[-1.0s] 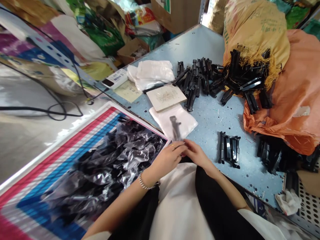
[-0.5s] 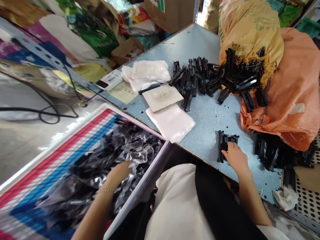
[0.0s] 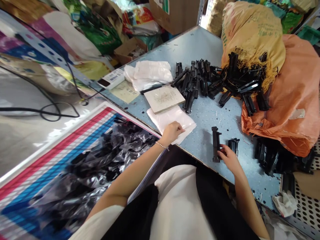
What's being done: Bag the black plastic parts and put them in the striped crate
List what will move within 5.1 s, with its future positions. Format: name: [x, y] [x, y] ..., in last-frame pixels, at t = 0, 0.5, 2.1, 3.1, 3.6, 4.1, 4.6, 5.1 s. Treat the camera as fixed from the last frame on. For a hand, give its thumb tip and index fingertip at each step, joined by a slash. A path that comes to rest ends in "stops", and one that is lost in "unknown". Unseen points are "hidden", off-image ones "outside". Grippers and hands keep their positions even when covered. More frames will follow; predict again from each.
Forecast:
black plastic part: [216, 144] [193, 136] [152, 151] hidden hidden hidden hidden hidden
black plastic part: [234, 148] [234, 148] [233, 155] [193, 134] [148, 161] [154, 153] hidden hidden
black plastic part: [225, 99] [225, 99] [225, 99] [225, 99] [225, 99] [228, 94] [213, 123] [216, 132]
clear plastic bag: [180, 128] [177, 134] [150, 151] hidden hidden hidden hidden hidden
clear plastic bag: hidden hidden hidden [185, 127] [141, 157] [151, 151] hidden hidden
left hand: [183, 129]/[181, 132] [178, 126]/[177, 126] [155, 151]/[154, 154] [183, 142]/[194, 134] [159, 168]/[166, 159] [155, 159]/[156, 160] [213, 122]/[213, 122] [217, 127]/[215, 129]
right hand: [218, 151]/[217, 146] [193, 142]/[187, 142] [241, 150]/[234, 140] [192, 143]/[188, 146] [188, 156]/[183, 149] [219, 100]/[223, 94] [216, 136]/[217, 128] [217, 131]/[214, 135]

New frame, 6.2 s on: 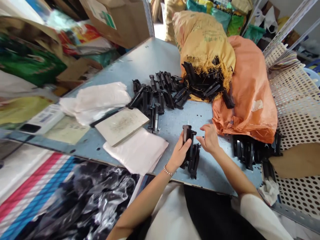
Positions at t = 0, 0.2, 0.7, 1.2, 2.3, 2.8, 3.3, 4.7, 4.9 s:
black plastic part: [187, 140] [187, 146] [185, 153] [188, 166] stops
black plastic part: [228, 99] [228, 99] [228, 99] [223, 107] [182, 153] [170, 150] [172, 166] stops
black plastic part: hidden hidden [182, 99] [182, 99] [182, 99] [182, 99] [183, 101] [179, 158] [181, 155]
left hand: [191, 139]/[188, 132] [190, 141]/[188, 135] [184, 144]/[184, 140] [187, 144]/[186, 134] [188, 146]/[183, 130] [176, 144]/[175, 135] [174, 145]/[173, 138] [179, 152]/[177, 143] [173, 146]/[171, 137]
right hand: [194, 138]/[195, 134] [192, 131]/[193, 135] [207, 120]/[206, 119] [226, 112]/[229, 111] [191, 132]/[191, 139] [180, 152]/[184, 160] [180, 111]/[178, 107] [170, 104]/[173, 102] [176, 104]/[176, 109]

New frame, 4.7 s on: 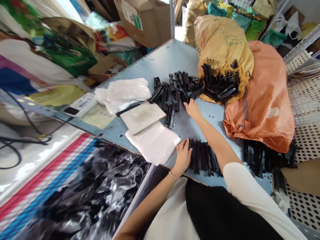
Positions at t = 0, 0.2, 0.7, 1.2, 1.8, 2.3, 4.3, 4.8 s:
black plastic part: [185, 98] [186, 102] [192, 143] [184, 150] [184, 161] [186, 154] [103, 215] hidden
clear plastic bag: hidden hidden hidden hidden hidden [165, 148] [105, 212] hidden
left hand: [190, 149]/[189, 140] [186, 142]/[185, 135] [195, 141]/[196, 141] [186, 145]/[188, 144] [190, 153]/[192, 162] [167, 149]/[166, 151] [110, 210]/[109, 213] [163, 142]/[165, 143]
right hand: [186, 104]/[189, 102] [192, 103]/[191, 108] [196, 134]/[198, 134] [184, 169]/[187, 168] [209, 157]/[205, 148] [193, 161]/[190, 161] [199, 155]/[203, 153] [195, 160]/[194, 158]

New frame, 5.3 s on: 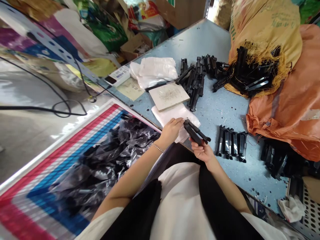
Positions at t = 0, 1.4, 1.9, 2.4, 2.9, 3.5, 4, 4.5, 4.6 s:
black plastic part: [233, 144] [233, 144] [233, 144] [233, 144] [233, 144] [233, 144] [223, 142] [202, 140] [196, 139]
black plastic part: [223, 142] [223, 142] [220, 141] [195, 138] [200, 138] [173, 138] hidden hidden hidden
clear plastic bag: hidden hidden [184, 125] [181, 132] [188, 127] [172, 135] hidden hidden hidden
clear plastic bag: hidden hidden hidden hidden hidden hidden [185, 125] [184, 130] [182, 133]
right hand: [197, 139]/[192, 139] [224, 147]/[228, 141] [224, 150]/[225, 146] [200, 147]/[197, 146] [202, 148]/[197, 145] [201, 153]/[198, 147] [229, 148]/[229, 145] [205, 146]/[202, 150] [200, 145]/[196, 147]

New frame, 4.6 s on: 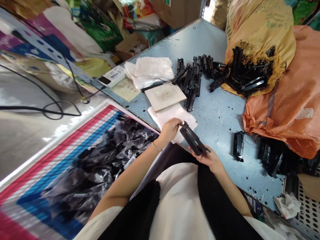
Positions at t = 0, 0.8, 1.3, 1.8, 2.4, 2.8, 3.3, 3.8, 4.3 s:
black plastic part: [238, 147] [238, 147] [227, 146] [201, 137] [201, 136] [189, 133] [187, 132] [147, 146] hidden
black plastic part: [193, 139] [156, 145] hidden hidden hidden hidden hidden hidden hidden
black plastic part: hidden hidden [191, 99] [191, 99] [191, 99] [191, 99] [191, 99] [191, 99] [193, 91]
clear plastic bag: [179, 133] [152, 141] hidden hidden hidden hidden hidden hidden hidden
clear plastic bag: hidden hidden [182, 126] [179, 129] [178, 129] [177, 131] [190, 128] [147, 145] hidden
left hand: [178, 124]/[182, 123] [164, 155]/[170, 150] [183, 128]/[183, 129] [179, 122]/[177, 121] [176, 121]/[178, 120] [176, 125]/[184, 121] [194, 156]/[202, 146] [157, 146]/[156, 146] [198, 101]/[193, 93]
right hand: [197, 145]/[193, 147] [219, 147]/[216, 141] [235, 141]/[229, 137] [201, 146]/[199, 149] [201, 143]/[197, 146] [190, 139]/[186, 142] [191, 145]/[193, 149] [194, 148]/[191, 146] [202, 140]/[200, 138]

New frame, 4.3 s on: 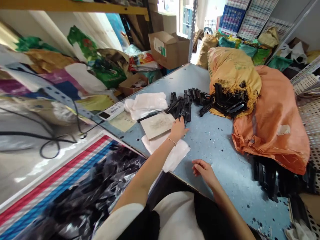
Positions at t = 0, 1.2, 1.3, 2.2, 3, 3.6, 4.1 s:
black plastic part: [183, 119] [210, 156] [210, 155] hidden [313, 171] stops
black plastic part: hidden [203, 115] [203, 115] [197, 113] [214, 160] [211, 154] [212, 158]
left hand: [188, 128]/[184, 121] [217, 151]/[215, 153] [217, 150]/[215, 152] [201, 115]/[195, 111] [214, 158]/[211, 151] [213, 143]/[214, 151] [215, 164]/[205, 146]
right hand: [195, 166]/[193, 164] [208, 176]/[210, 175] [208, 173]/[209, 173] unknown

